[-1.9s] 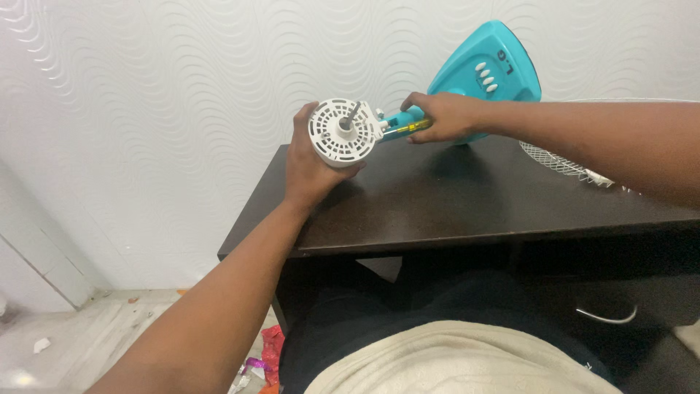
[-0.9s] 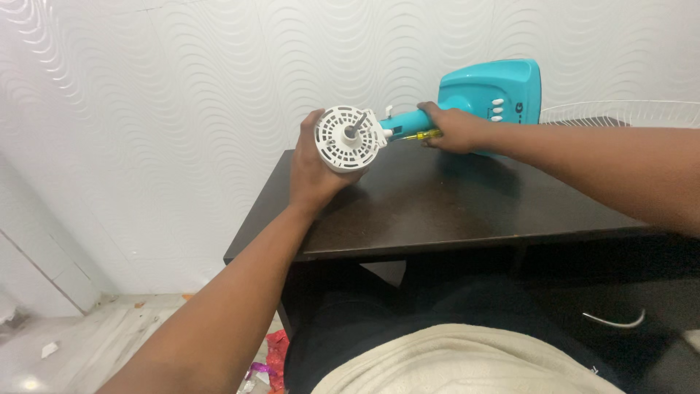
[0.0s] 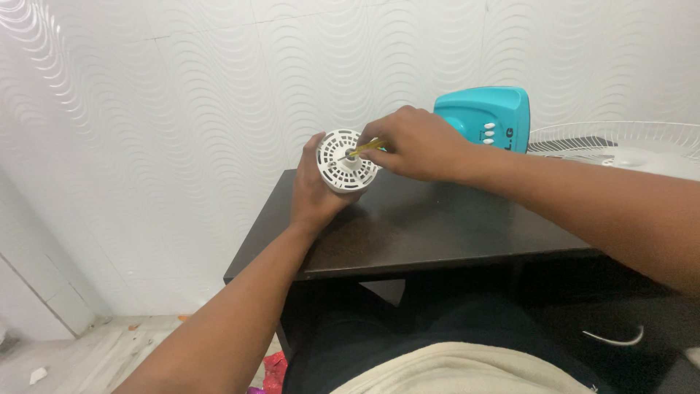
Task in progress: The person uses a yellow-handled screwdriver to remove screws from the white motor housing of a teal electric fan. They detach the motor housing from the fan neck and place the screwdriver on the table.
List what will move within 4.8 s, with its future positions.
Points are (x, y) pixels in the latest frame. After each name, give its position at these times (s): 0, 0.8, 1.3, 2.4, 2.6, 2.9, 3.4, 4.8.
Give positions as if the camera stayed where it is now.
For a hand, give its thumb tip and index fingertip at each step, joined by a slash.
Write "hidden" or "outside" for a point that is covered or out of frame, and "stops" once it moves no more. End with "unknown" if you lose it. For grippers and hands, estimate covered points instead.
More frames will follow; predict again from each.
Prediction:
teal fan with white motor housing: (443, 120) (447, 101) (426, 143) (425, 146) (425, 146) (423, 140) stops
yellow-handled screwdriver: (364, 149) (345, 148) (346, 143) (348, 144) (346, 146) (346, 146) (348, 140) (346, 139)
right hand: (361, 157)/(365, 146) (345, 155)/(368, 143) (353, 154)/(354, 143) (353, 157)/(360, 142) (351, 159)/(342, 149) (344, 148)/(358, 138) (348, 146)/(357, 138) (350, 155)/(340, 143)

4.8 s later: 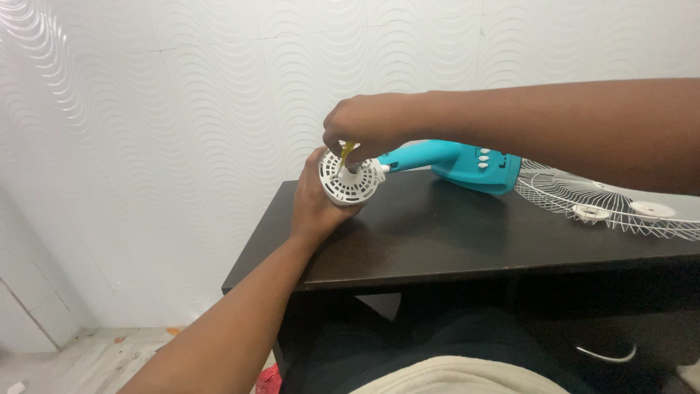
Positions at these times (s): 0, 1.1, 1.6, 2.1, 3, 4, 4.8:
right hand: (349, 168)/(340, 157) (352, 170)/(344, 155) (355, 169)/(343, 159) (355, 172)/(343, 164) (348, 163)/(356, 155) (352, 172)/(355, 158) (356, 164)/(345, 156)

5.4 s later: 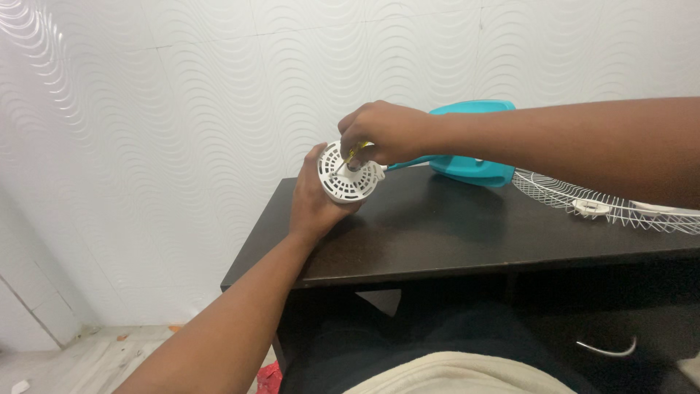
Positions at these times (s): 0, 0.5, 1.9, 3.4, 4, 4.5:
yellow-handled screwdriver: (352, 154) (372, 94) (401, 126) (318, 117) (317, 131) (311, 114)
left hand: (368, 196)/(325, 143) (369, 196)/(324, 142) (355, 187)/(300, 139) (356, 190)/(300, 139) (355, 189)/(301, 139) (350, 176)/(308, 130)
right hand: (357, 167)/(350, 160) (377, 108)/(382, 99) (411, 142)/(404, 120) (315, 134)/(318, 111) (316, 135)/(326, 120) (308, 134)/(311, 118)

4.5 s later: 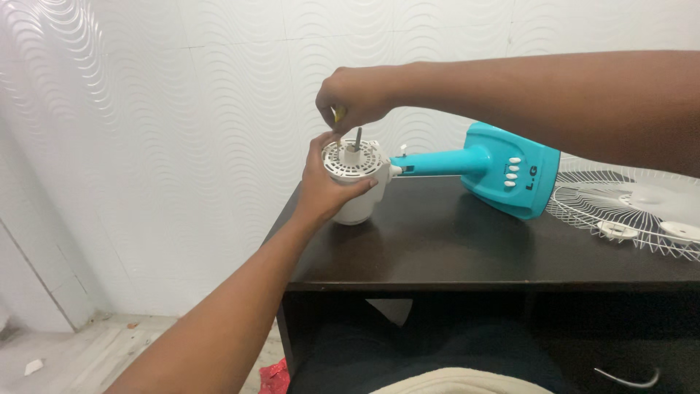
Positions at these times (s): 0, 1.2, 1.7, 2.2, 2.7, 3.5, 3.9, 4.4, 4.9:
teal fan with white motor housing: (439, 163) (443, 171) (435, 182) (443, 174) stops
yellow-handled screwdriver: (339, 120) (360, 145) (383, 165) (434, 215) stops
left hand: (373, 183)/(334, 135) (382, 209)/(356, 133) (366, 234)/(359, 187) (361, 216)/(355, 210) (360, 211)/(351, 203) (357, 213)/(349, 207) (356, 213)/(349, 210) (356, 212)/(350, 207) (356, 211)/(351, 204)
right hand: (335, 140)/(339, 124) (362, 137)/(354, 125) (388, 161)/(382, 141) (443, 197)/(444, 188) stops

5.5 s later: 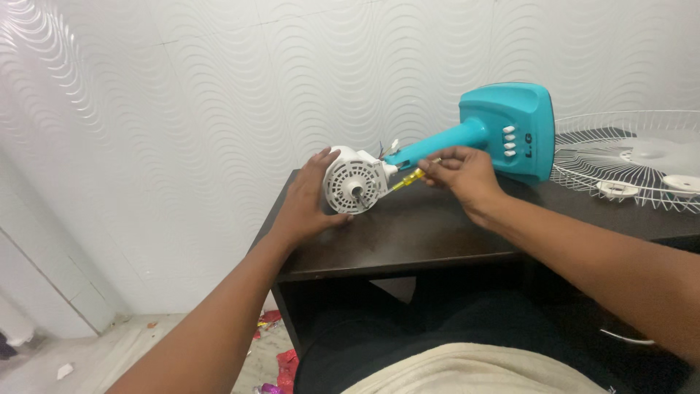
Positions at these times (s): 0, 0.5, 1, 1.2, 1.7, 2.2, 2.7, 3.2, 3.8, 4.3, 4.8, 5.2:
teal fan with white motor housing: (431, 147) (443, 138) (449, 130) (406, 164) (403, 165) (402, 166) (400, 167) (445, 134) stops
yellow-handled screwdriver: (410, 178) (348, 159) (336, 159) (332, 157) (330, 156) (336, 155) (333, 156) stops
right hand: (420, 163)/(425, 159) (351, 149)/(349, 139) (330, 148)/(332, 133) (321, 144)/(322, 133) (322, 146)/(322, 134) (327, 142)/(330, 132) (323, 144)/(323, 134) (322, 147)/(322, 135) stops

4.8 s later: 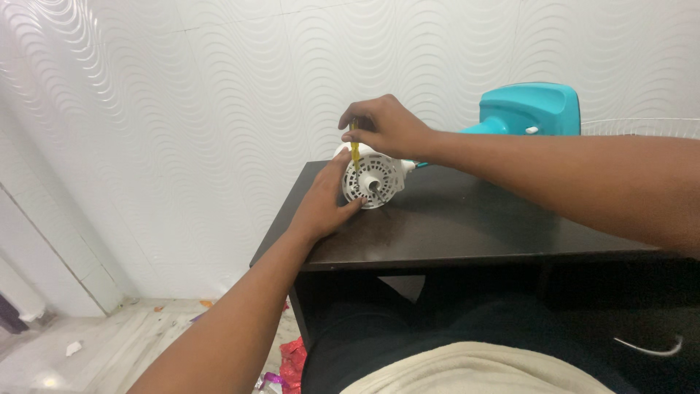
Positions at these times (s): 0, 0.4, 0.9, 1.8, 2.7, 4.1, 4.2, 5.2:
teal fan with white motor housing: (472, 130) (472, 130) (472, 131) (454, 145) stops
yellow-handled screwdriver: (354, 151) (354, 151) (352, 151) (430, 200) (430, 200) (439, 212) (455, 223) hidden
left hand: (362, 202)/(347, 150) (364, 203)/(348, 150) (362, 199)/(347, 149) (359, 195)/(352, 187) (357, 194)/(354, 185) (360, 191)/(358, 177) (356, 189)/(359, 175) (452, 167)/(458, 175)
right hand: (345, 139)/(345, 128) (343, 139)/(344, 129) (343, 137)/(341, 127) (427, 176)/(423, 180) (426, 175)/(424, 180) (428, 190)/(437, 186) (427, 194)/(435, 188) (460, 179)/(451, 164)

